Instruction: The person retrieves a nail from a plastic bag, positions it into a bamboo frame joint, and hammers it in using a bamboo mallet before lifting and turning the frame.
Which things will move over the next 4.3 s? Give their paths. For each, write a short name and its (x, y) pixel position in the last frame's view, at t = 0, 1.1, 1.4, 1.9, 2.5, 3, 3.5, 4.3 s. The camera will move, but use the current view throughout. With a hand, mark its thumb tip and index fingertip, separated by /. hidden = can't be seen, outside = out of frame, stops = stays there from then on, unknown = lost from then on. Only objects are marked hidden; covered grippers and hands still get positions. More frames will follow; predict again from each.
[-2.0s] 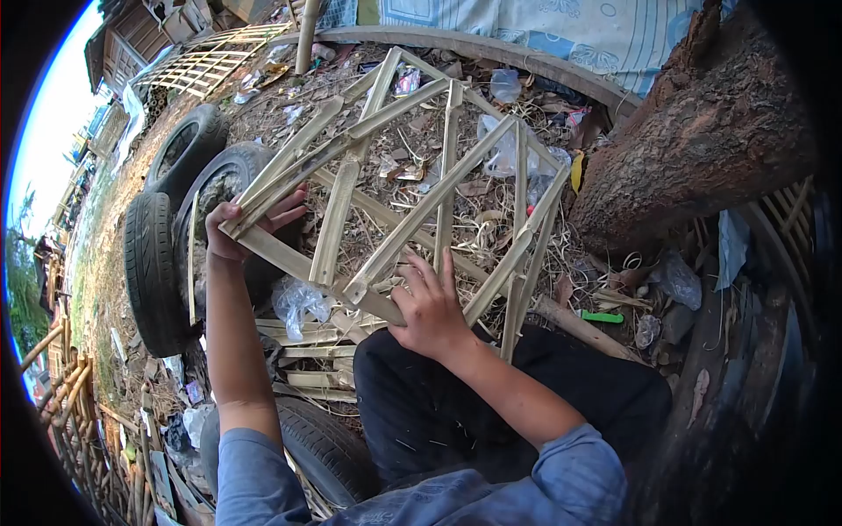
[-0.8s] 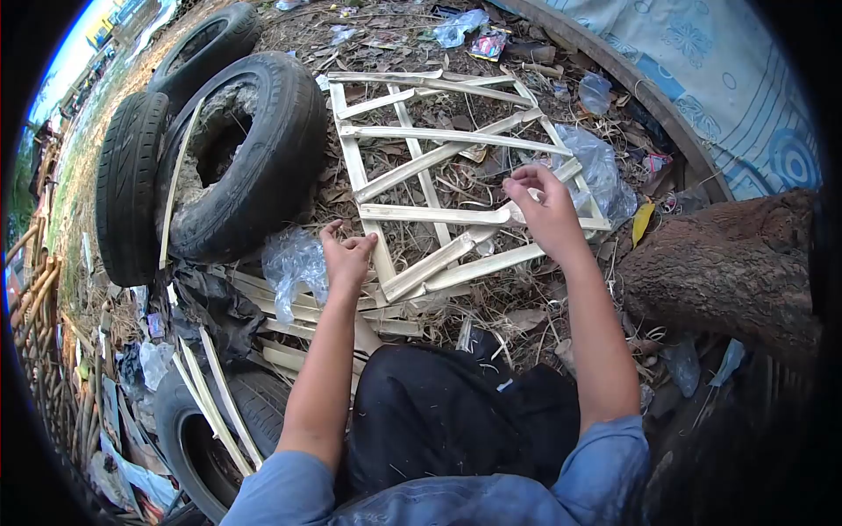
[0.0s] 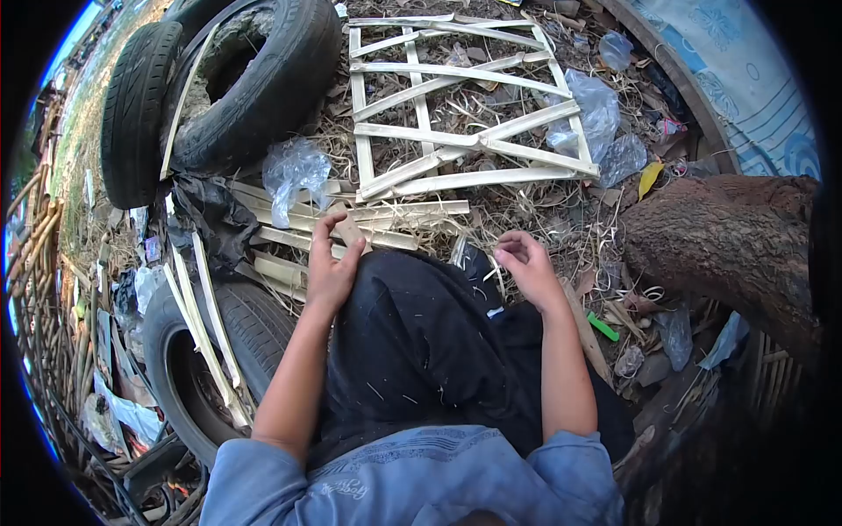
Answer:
bamboo lattice frame: (460, 105) (474, 78) (486, 85) (502, 96) (515, 100) (515, 104) (514, 99) (506, 99)
left hand: (364, 242)/(345, 217) (420, 386)/(368, 304) (384, 217)/(367, 209) (435, 210)/(436, 216) (508, 225)/(503, 201) (515, 228)/(521, 201) stops
right hand: (495, 251)/(501, 239) (529, 134)/(520, 139) (546, 144)/(537, 147) (573, 152)/(567, 152) (566, 179)/(565, 173) (538, 196)/(543, 198) (538, 196)/(545, 195) (542, 196)/(555, 191)

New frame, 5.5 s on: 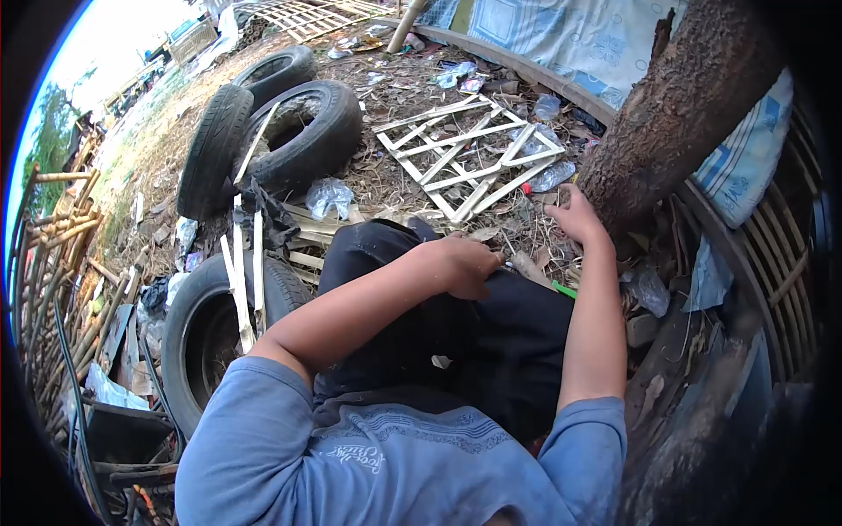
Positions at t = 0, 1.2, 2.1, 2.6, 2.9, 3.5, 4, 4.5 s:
left hand: (482, 296)/(493, 268) (488, 262)/(486, 257) (480, 258)/(482, 252) (477, 253)/(481, 245) (471, 257)/(477, 251) (473, 261)/(477, 253) stops
right hand: (547, 210)/(563, 189) (558, 248)/(565, 235) (574, 264)/(579, 253) stops

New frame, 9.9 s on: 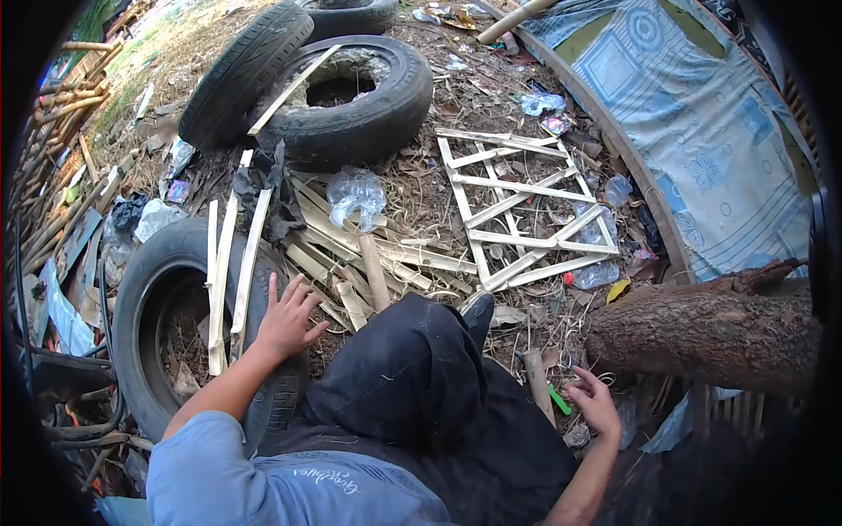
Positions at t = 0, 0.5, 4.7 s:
left hand: (323, 324)/(316, 301) (322, 317)/(311, 302) (305, 311)/(301, 303)
right hand: (569, 392)/(573, 369) (539, 383)/(542, 363) (494, 108)/(504, 103)

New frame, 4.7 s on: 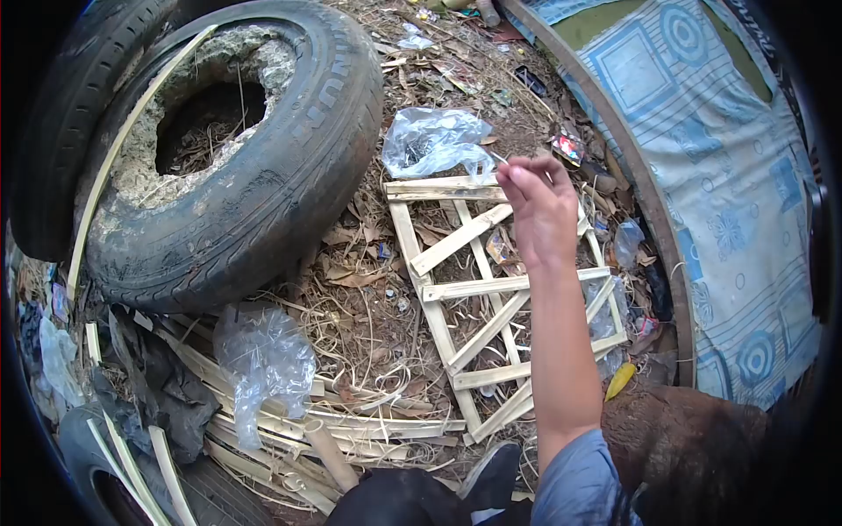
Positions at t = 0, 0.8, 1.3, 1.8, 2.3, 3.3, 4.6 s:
small metal nail: (499, 158) outside outside outside outside outside hidden
left hand: outside outside outside outside outside outside (517, 495)/(515, 483)

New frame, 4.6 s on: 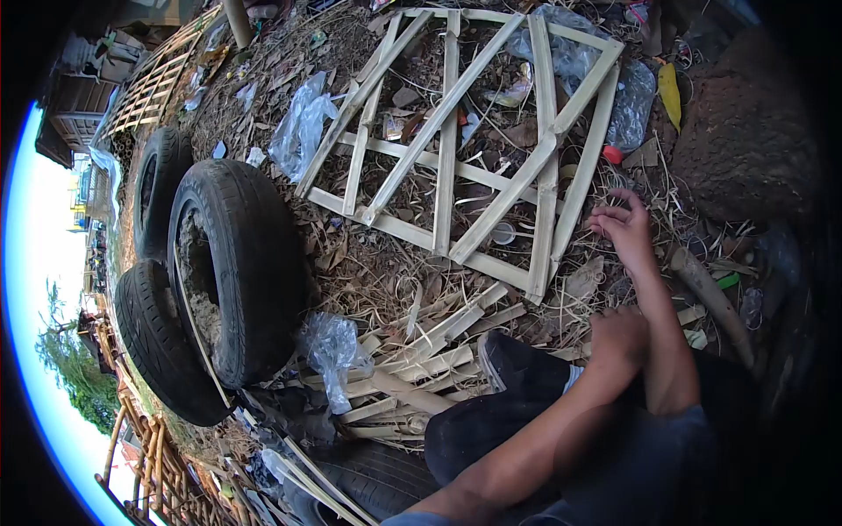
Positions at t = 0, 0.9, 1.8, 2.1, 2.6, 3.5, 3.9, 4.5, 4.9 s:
left hand: (632, 336)/(625, 319) (631, 337)/(623, 320) (588, 283)/(576, 272) (603, 292)/(583, 275) (600, 258)/(581, 254) (603, 269)/(584, 258) (587, 264)/(575, 242) (568, 226)/(563, 216) (572, 221)/(567, 214)
right hand: (601, 217)/(610, 191) (599, 216)/(591, 206) (586, 218)/(582, 221) (597, 212)/(586, 208) (589, 205)/(588, 198) (581, 206)/(581, 204) stops

